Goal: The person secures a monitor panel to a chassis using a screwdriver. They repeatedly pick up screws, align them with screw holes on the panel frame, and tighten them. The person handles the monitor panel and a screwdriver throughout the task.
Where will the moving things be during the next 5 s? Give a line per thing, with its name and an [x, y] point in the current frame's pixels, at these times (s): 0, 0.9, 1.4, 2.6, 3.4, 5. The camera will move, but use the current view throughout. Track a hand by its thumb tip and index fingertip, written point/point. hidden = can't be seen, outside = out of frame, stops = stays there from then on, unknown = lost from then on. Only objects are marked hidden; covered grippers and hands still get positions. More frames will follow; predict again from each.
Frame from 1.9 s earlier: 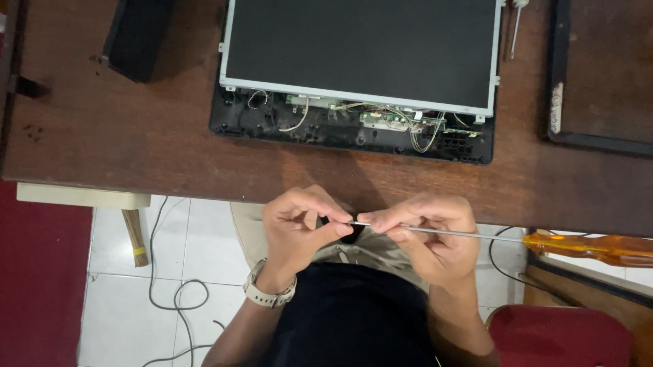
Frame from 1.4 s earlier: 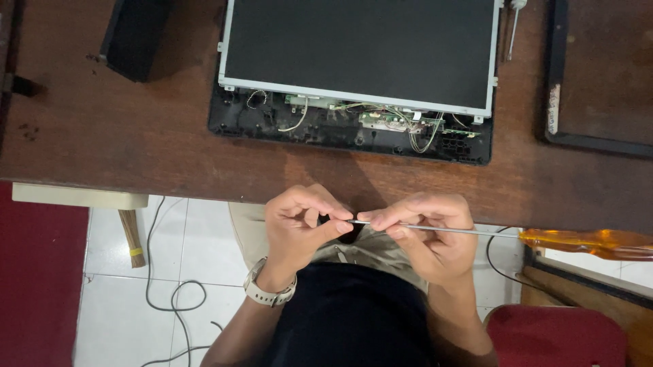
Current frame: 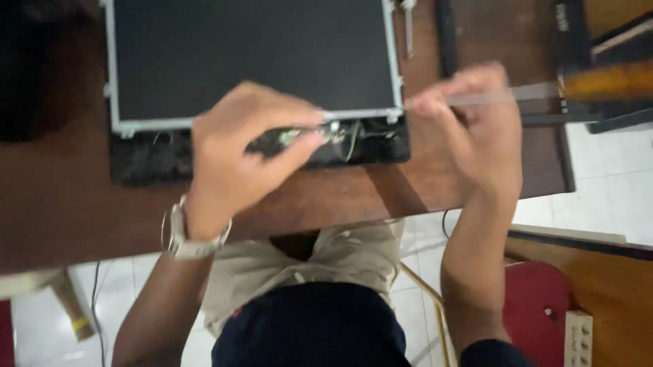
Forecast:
orange-handled screwdriver: [546, 90] [479, 30] [469, 34] [459, 25] [452, 26] hidden
left hand: [323, 127]/[320, 122] [447, 38]/[449, 41] [443, 41]/[442, 43] [445, 37]/[446, 34] [450, 36]/[450, 26] outside
right hand: [421, 101]/[424, 102] [411, 74]/[414, 70] [411, 77]/[410, 67] [409, 69]/[416, 74] [408, 65]/[420, 73] unknown

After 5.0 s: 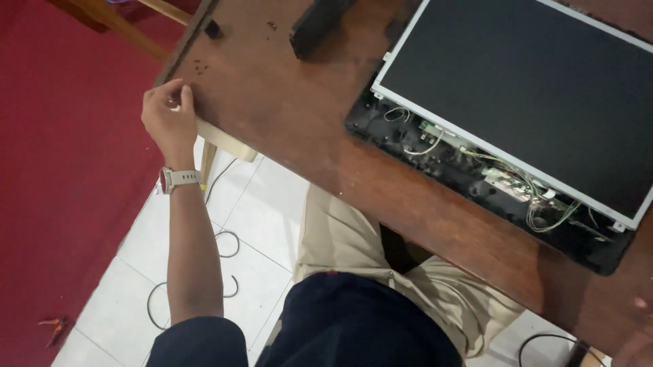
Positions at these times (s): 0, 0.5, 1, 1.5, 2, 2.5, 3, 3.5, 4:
orange-handled screwdriver: hidden outside outside [633, 329] [636, 338] [632, 310] outside outside outside
small black screw: hidden hidden hidden [467, 266] [469, 263] [464, 242] [400, 65] hidden hidden
left hand: [184, 88]/[181, 81] [194, 69]/[195, 67] [349, 159]/[345, 161] [467, 269]/[466, 254] [466, 267]/[468, 257] [442, 243]/[443, 224] [431, 10]/outside outside [420, 2]/outside

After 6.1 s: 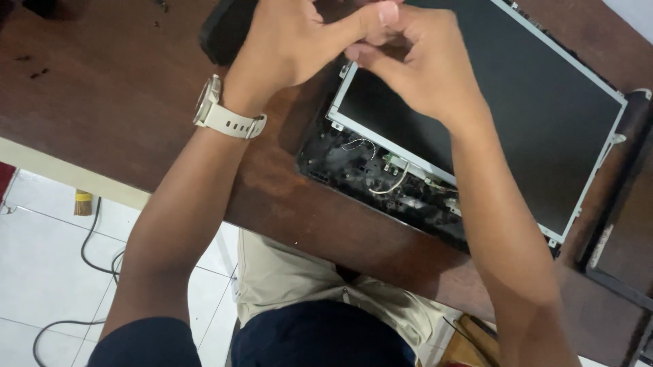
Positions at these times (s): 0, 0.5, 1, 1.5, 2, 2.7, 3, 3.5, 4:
orange-handled screwdriver: hidden hidden hidden outside [652, 231] outside outside outside outside
right hand: [346, 48]/[375, 62] [339, 50]/[356, 40] [350, 49]/[355, 47] [368, 50]/[379, 54] [519, 215]/[518, 219] [550, 307]/[552, 315] [546, 341]/[551, 345] outside outside

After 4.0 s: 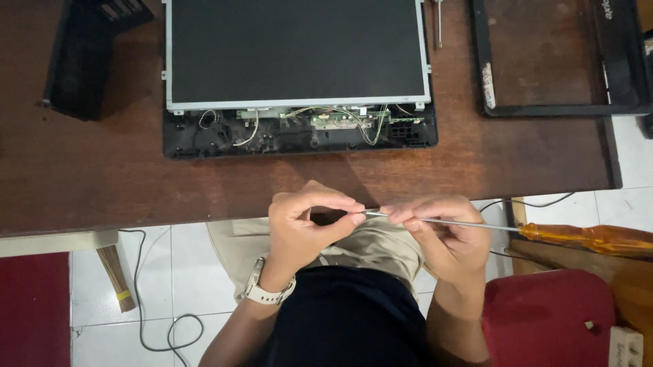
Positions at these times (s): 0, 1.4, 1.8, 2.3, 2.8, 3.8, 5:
orange-handled screwdriver: [512, 229] outside outside outside outside outside outside
left hand: [364, 212]/[355, 203] outside outside outside outside outside outside
right hand: [401, 219]/[413, 215] outside outside outside outside outside outside

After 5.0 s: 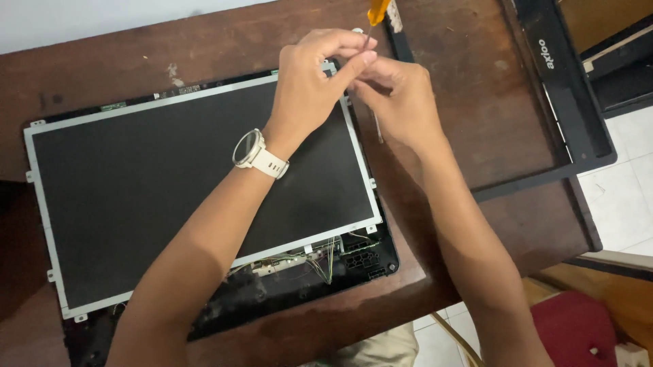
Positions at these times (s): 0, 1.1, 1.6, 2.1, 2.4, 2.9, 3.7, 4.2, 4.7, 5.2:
orange-handled screwdriver: [373, 20] [384, 32] [438, 139] [464, 192] [476, 220] [439, 315] outside outside outside outside
left hand: [372, 59]/[373, 44] [369, 59]/[380, 48] [88, 302]/[46, 289] outside outside outside outside outside outside outside

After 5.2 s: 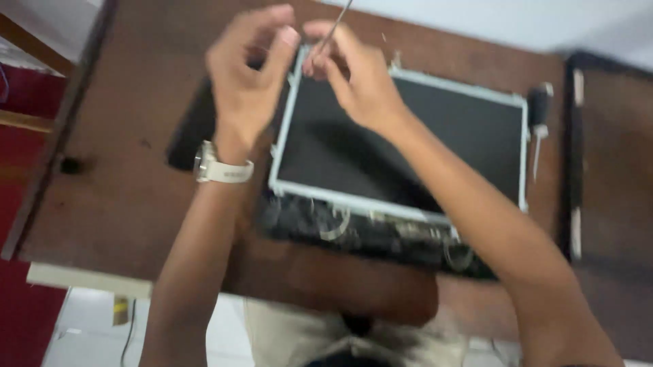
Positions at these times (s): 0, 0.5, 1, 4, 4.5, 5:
orange-handled screwdriver: [345, 8] hidden hidden [295, 51] hidden hidden
left hand: [291, 34]/[292, 19] [295, 35]/[296, 28] [291, 37]/[291, 41] [283, 36]/[277, 57] [155, 73]/[150, 75] [64, 215]/[50, 209]
right hand: [319, 56]/[307, 35] [295, 52]/[290, 42] [292, 53]/[292, 54] [284, 63]/[304, 67] unknown

